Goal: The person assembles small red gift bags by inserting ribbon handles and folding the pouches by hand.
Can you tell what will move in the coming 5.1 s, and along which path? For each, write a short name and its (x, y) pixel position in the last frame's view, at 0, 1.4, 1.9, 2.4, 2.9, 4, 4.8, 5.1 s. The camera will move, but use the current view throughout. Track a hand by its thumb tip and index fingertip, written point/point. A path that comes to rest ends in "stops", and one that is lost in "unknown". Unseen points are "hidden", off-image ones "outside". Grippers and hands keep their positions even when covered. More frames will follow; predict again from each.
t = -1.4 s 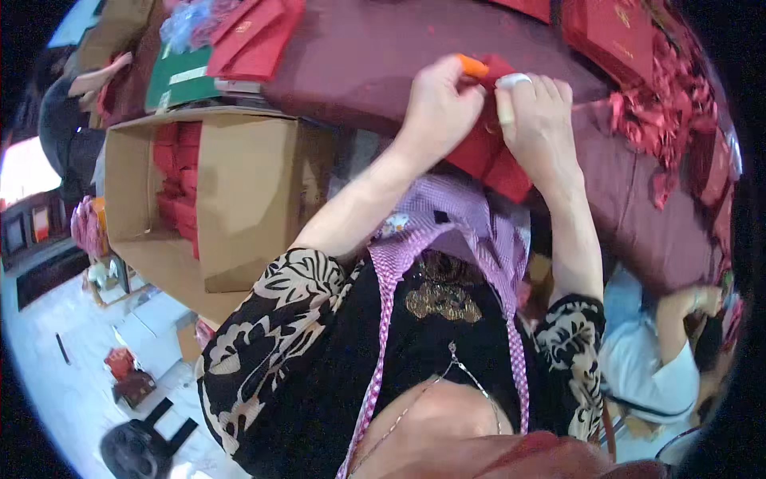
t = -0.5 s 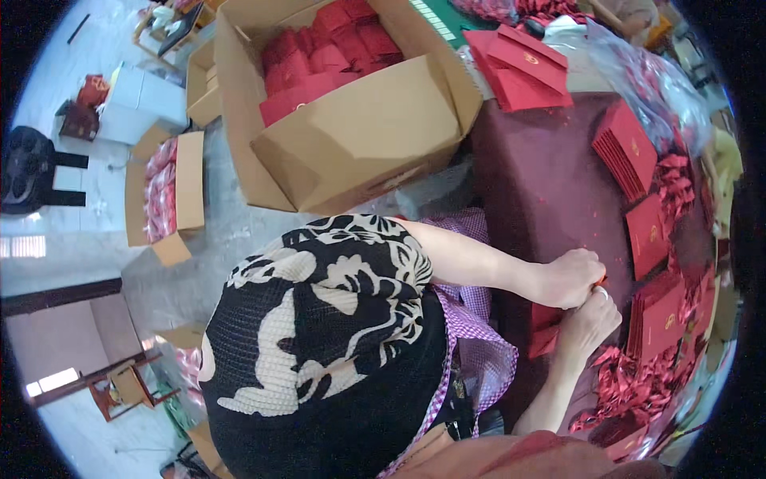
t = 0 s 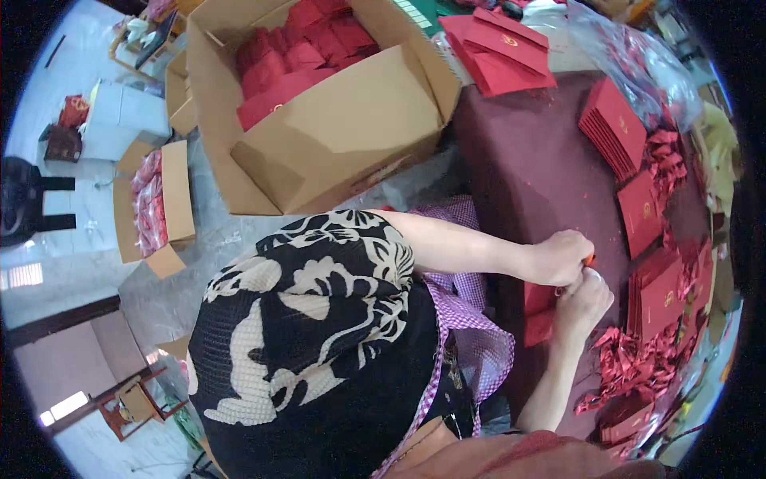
left hand: (581, 269)/(582, 266) (568, 273)/(579, 267) (570, 279)/(578, 276) (578, 284)/(587, 280) (577, 283)/(586, 281) (600, 120)/(587, 108) (522, 60)/(513, 44) (511, 55)/(517, 38)
right hand: (582, 275)/(585, 275) (579, 286)/(582, 287) (571, 292)/(576, 291) (578, 298)/(584, 298) (583, 297)/(589, 294) (606, 299)/(608, 294) (596, 288)/(598, 283) (595, 288)/(597, 283)

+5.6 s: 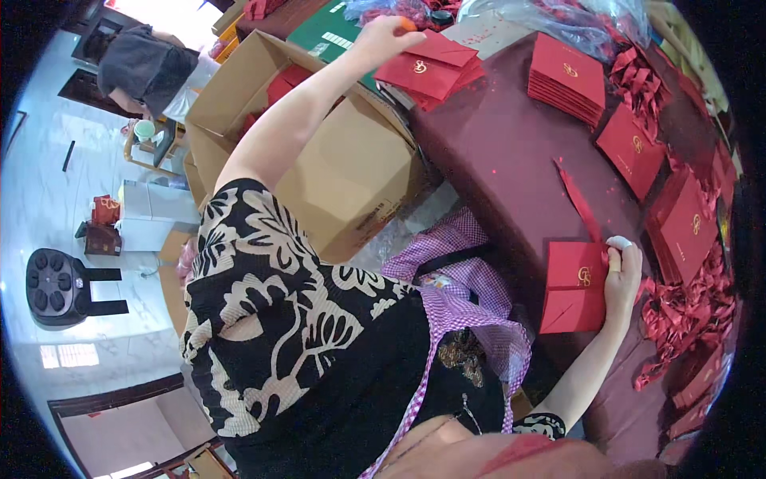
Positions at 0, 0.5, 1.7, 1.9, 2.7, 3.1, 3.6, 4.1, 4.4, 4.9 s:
red gift bag with gold logo: (576, 286) (575, 287) (579, 279) (580, 282) (583, 277) (582, 284) (581, 287) (581, 287) (579, 285) (579, 266)
bunch of flat red gift bags: (426, 66) (425, 66) (382, 27) (237, 96) (284, 149) (289, 160) hidden hidden hidden hidden
red satin ribbon: (582, 206) (583, 210) (593, 208) (594, 206) (597, 208) (598, 214) (603, 248) (603, 248) (602, 245) (608, 228)
left hand: (426, 42)/(411, 36) (421, 57)/(388, 45) (390, 18)/(361, 3) (214, 57)/(213, 47) (289, 165)/(279, 159) (287, 179)/(265, 189) (273, 59)/(272, 57) (559, 243)/(565, 218) (558, 250)/(558, 229) (565, 219)/(562, 206)
right hand: (614, 249)/(614, 244) (614, 251)/(614, 244) (618, 243)/(617, 235) (620, 242)/(621, 233) (622, 242)/(623, 232) (624, 242)/(625, 232) (637, 271)/(642, 256) (622, 339)/(628, 331) (627, 292)/(636, 277) (644, 278)/(645, 265)

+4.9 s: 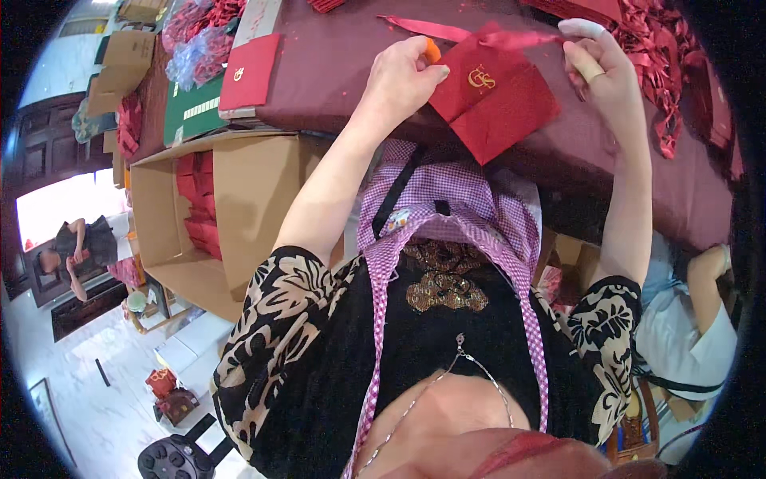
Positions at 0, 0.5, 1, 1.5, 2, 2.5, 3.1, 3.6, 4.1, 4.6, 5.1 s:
red gift bag with gold logo: (492, 95) (474, 62) (465, 74) (464, 80) (464, 78) (481, 72) (472, 54) (496, 64) (505, 62) (505, 138) (496, 134)
red satin ribbon: (485, 37) (459, 15) (458, 34) (458, 42) (439, 38) (442, 19) (466, 5) (489, 23) (495, 31) (498, 79) (495, 73)
left hand: (443, 69)/(431, 62) (421, 49)/(410, 45) (423, 58)/(422, 51) (423, 68)/(431, 54) (429, 76)/(432, 64) (461, 74)/(450, 70) (449, 64)/(454, 55) (462, 68)/(466, 56) (468, 80)/(475, 66) (461, 105)/(471, 97) (450, 118)/(458, 108)
right hand: (570, 47)/(558, 35) (548, 68)/(543, 49) (453, 81)/(453, 66) (454, 79)/(458, 73) (449, 77)/(451, 72) (462, 71)/(470, 68) (477, 65)/(469, 49) (488, 74)/(492, 65) (499, 83)/(506, 76) (497, 84)/(491, 81) (510, 113)/(508, 75)

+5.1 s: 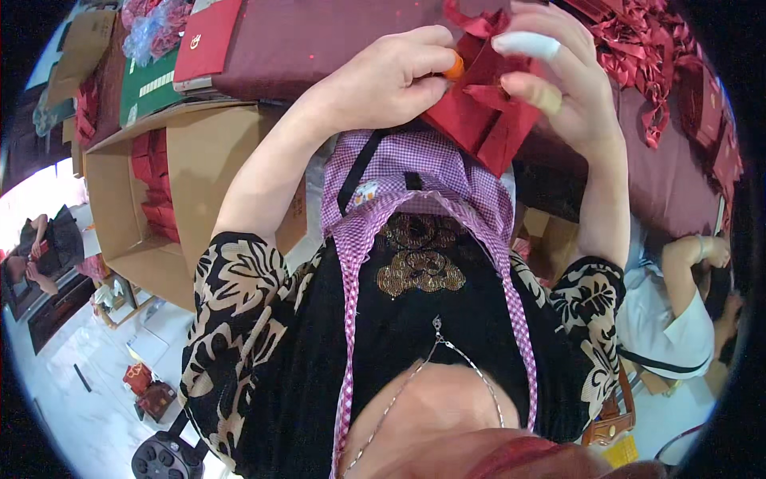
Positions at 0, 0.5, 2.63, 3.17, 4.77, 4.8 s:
red gift bag with gold logo: (486, 105) (492, 84) (473, 125) (441, 36) (453, 57) (453, 57)
red satin ribbon: (485, 42) (492, 38) (503, 39) hidden hidden hidden
red satin ribbon: hidden hidden hidden (578, 40) (566, 30) (566, 30)
left hand: (433, 85)/(443, 75) (449, 82)/(453, 71) (466, 79)/(472, 38) (398, 10)/outside (428, 25)/(436, 4) (429, 26)/(437, 4)
right hand: (505, 85)/(506, 45) (502, 112)/(508, 95) (497, 55)/(497, 49) (585, 74)/(569, 52) (461, 18)/(466, 20) (461, 16)/(466, 18)

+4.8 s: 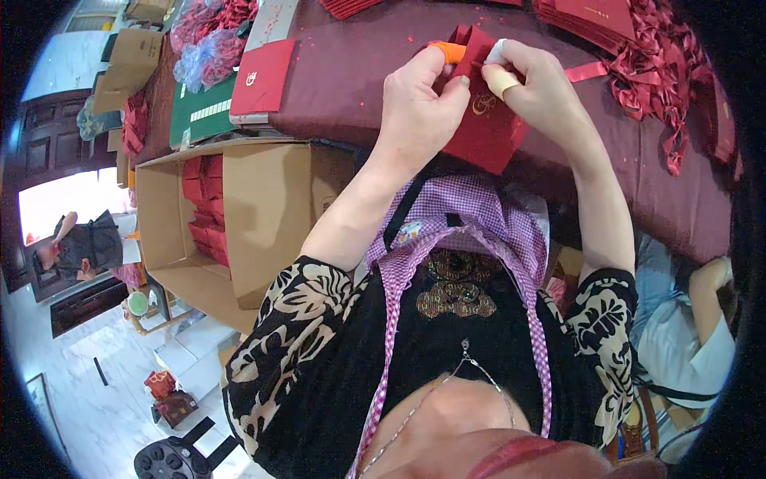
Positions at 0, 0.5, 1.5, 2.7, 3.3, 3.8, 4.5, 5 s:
red gift bag with gold logo: (485, 108) (484, 125) (498, 138) (488, 112) (494, 87) (492, 97) (505, 94) (499, 103)
red satin ribbon: hidden hidden hidden (445, 53) (438, 46) (443, 43) (458, 44) (456, 49)
red satin ribbon: (580, 72) (559, 43) (526, 104) (523, 67) (517, 59) (498, 52) (513, 58) (512, 60)
left hand: (462, 79)/(468, 58) (470, 83)/(482, 65) (480, 85)/(484, 79) (441, 87)/(431, 89) (444, 88)/(454, 74) (456, 92)/(460, 77) (468, 93)/(469, 81) (473, 98)/(476, 89)
right hand: (489, 69)/(494, 69) (487, 74)/(496, 73) (515, 81)/(510, 69) (581, 79)/(583, 72) (583, 110)/(576, 81) (506, 115)/(512, 100) (502, 117)/(506, 109) (502, 111)/(507, 108)

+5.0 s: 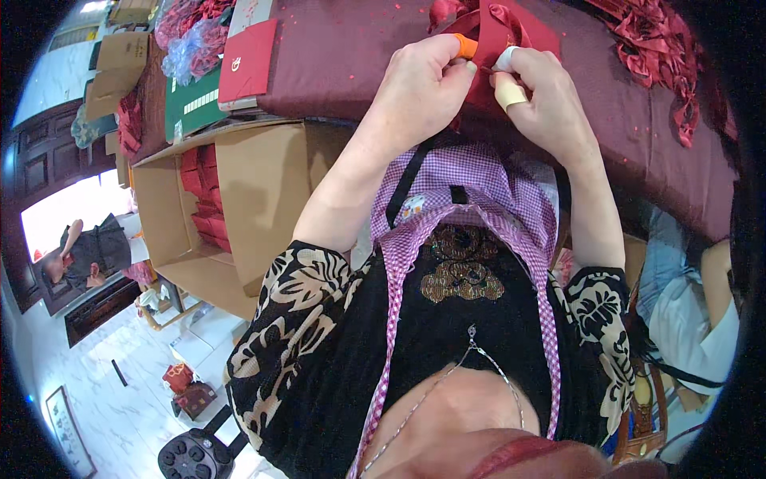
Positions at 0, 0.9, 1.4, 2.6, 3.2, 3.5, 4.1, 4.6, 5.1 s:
red gift bag with gold logo: (497, 69) (492, 68) (516, 90) (482, 94) outside hidden hidden hidden hidden
flat red gift bag: (248, 61) (248, 61) (248, 61) (248, 61) (248, 61) (248, 61) (248, 61) (236, 72) hidden
red satin ribbon: (445, 14) (452, 18) (455, 31) hidden hidden hidden hidden hidden hidden
red satin ribbon: (509, 24) (518, 14) (519, 78) (452, 35) outside hidden hidden hidden hidden
left hand: (468, 66)/(471, 56) (471, 67)/(481, 48) (484, 79)/(485, 73) (431, 36)/(436, 17) (334, 8)/outside (381, 37)/(374, 28) (334, 20)/(328, 21) (281, 48)/(275, 40) (133, 173)/(108, 153)
right hand: (501, 78)/(507, 75) (510, 77)/(523, 80) (535, 68)/(526, 41) (495, 92)/(478, 11) unknown

